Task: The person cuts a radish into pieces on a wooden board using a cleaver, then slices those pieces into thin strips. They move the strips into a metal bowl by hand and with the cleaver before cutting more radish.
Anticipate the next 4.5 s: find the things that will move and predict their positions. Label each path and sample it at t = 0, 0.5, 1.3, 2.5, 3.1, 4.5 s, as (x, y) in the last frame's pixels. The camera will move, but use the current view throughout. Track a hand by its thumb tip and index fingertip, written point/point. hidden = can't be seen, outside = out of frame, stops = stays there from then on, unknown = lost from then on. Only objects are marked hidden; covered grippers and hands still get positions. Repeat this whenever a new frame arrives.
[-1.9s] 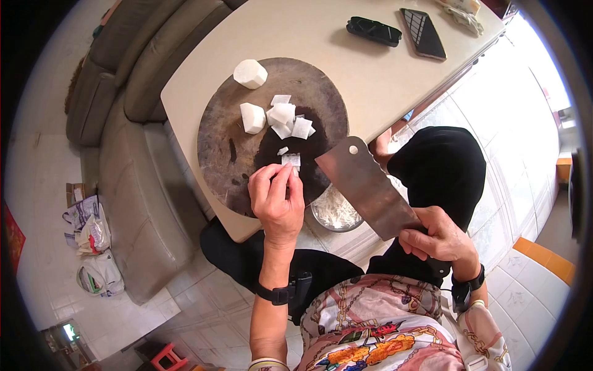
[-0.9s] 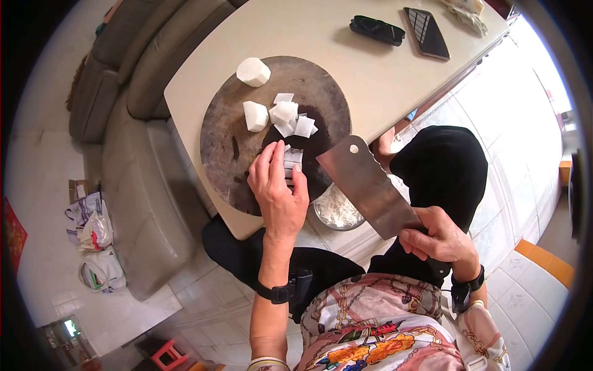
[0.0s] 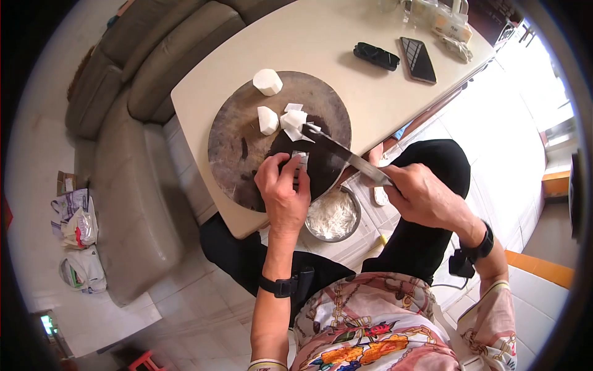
steel cleaver: (350, 158) (312, 163) (297, 155) (286, 150) (296, 154) (284, 159)
right hand: (391, 192)/(393, 187) (372, 180)/(368, 171) (356, 173)/(353, 164) (342, 170)/(339, 163) (355, 172)/(355, 166) (338, 179)/(336, 173)

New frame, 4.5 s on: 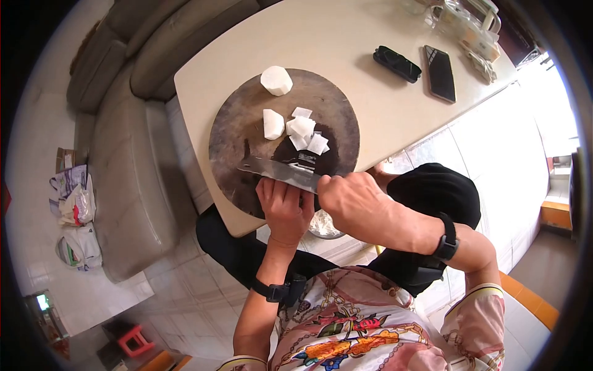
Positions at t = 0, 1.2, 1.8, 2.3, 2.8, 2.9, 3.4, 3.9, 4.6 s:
stack of thin radish slices: hidden hidden (302, 177) (298, 200) (300, 193) (300, 192) (302, 185) hidden hidden
right hand: (339, 200)/(338, 195) (338, 196)/(338, 191) (350, 198)/(349, 193) (337, 202)/(334, 196) (349, 207)/(348, 202) (348, 206)/(344, 199) (342, 199)/(339, 194) (333, 198)/(333, 193) (330, 200)/(332, 196)

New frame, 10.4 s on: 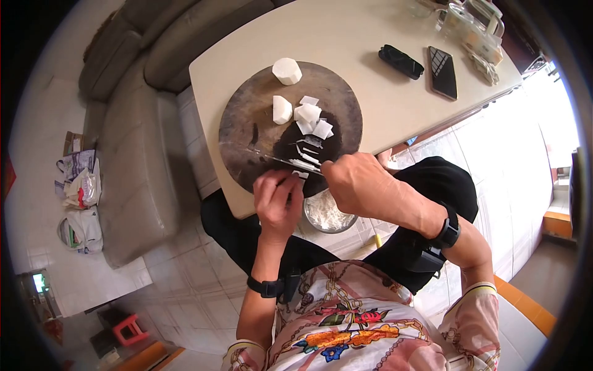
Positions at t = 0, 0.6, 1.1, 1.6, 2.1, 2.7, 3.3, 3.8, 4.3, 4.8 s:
steel cleaver: (288, 161) (289, 171) (279, 168) (280, 174) (285, 173) (284, 170) (281, 166) (285, 172) (291, 159) (294, 167)
right hand: (338, 185)/(340, 181) (342, 193)/(341, 188) (329, 191)/(328, 186) (331, 196)/(329, 190) (337, 196)/(337, 192) (335, 192)/(334, 186) (331, 190)/(330, 186) (335, 195)/(335, 192) (336, 183)/(339, 181) (341, 190)/(342, 188)

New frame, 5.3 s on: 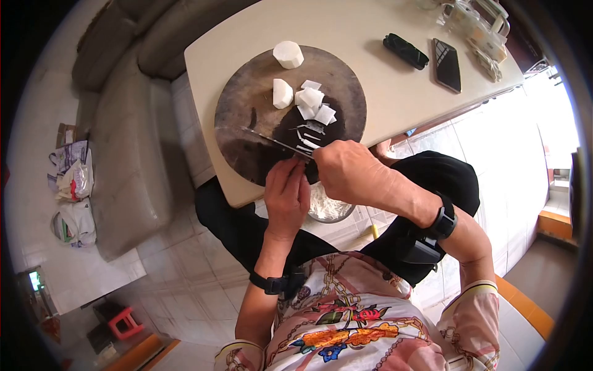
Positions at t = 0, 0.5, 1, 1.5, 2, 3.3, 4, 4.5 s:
steel cleaver: (284, 145) (290, 154) (291, 155) (291, 157) (286, 144) (282, 153) (291, 161) (283, 160)
right hand: (327, 172)/(332, 170) (341, 180)/(344, 178) (343, 177)/(346, 175) (347, 181)/(348, 178) (339, 172)/(341, 169) (328, 178)/(330, 174) (339, 186)/(342, 183) (332, 187)/(334, 183)

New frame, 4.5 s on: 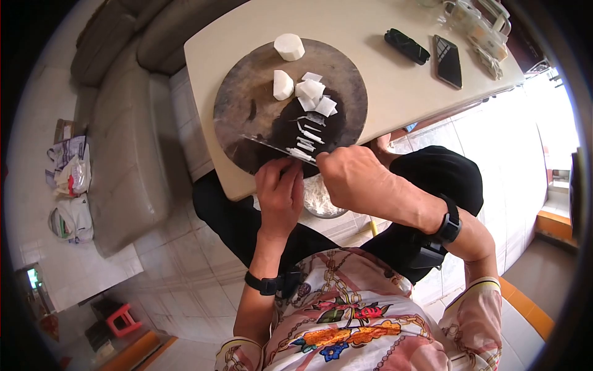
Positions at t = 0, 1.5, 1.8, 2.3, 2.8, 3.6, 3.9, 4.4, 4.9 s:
steel cleaver: (284, 151) (282, 161) (281, 149) (271, 153) (270, 163) (275, 165) (269, 167) stops
left hand: (299, 173)/(299, 164) (295, 175)/(295, 167) (295, 176)/(295, 168) (293, 179)/(294, 170) (292, 184)/(294, 173) (287, 193)/(289, 175) stops
right hand: (333, 179)/(335, 174) (336, 188)/(336, 184) (331, 177)/(332, 174) (327, 183)/(326, 177) (325, 190)/(321, 184) (323, 192)/(322, 187) (322, 195)/(319, 190) (317, 195)/(311, 188) (321, 195)/(313, 186)

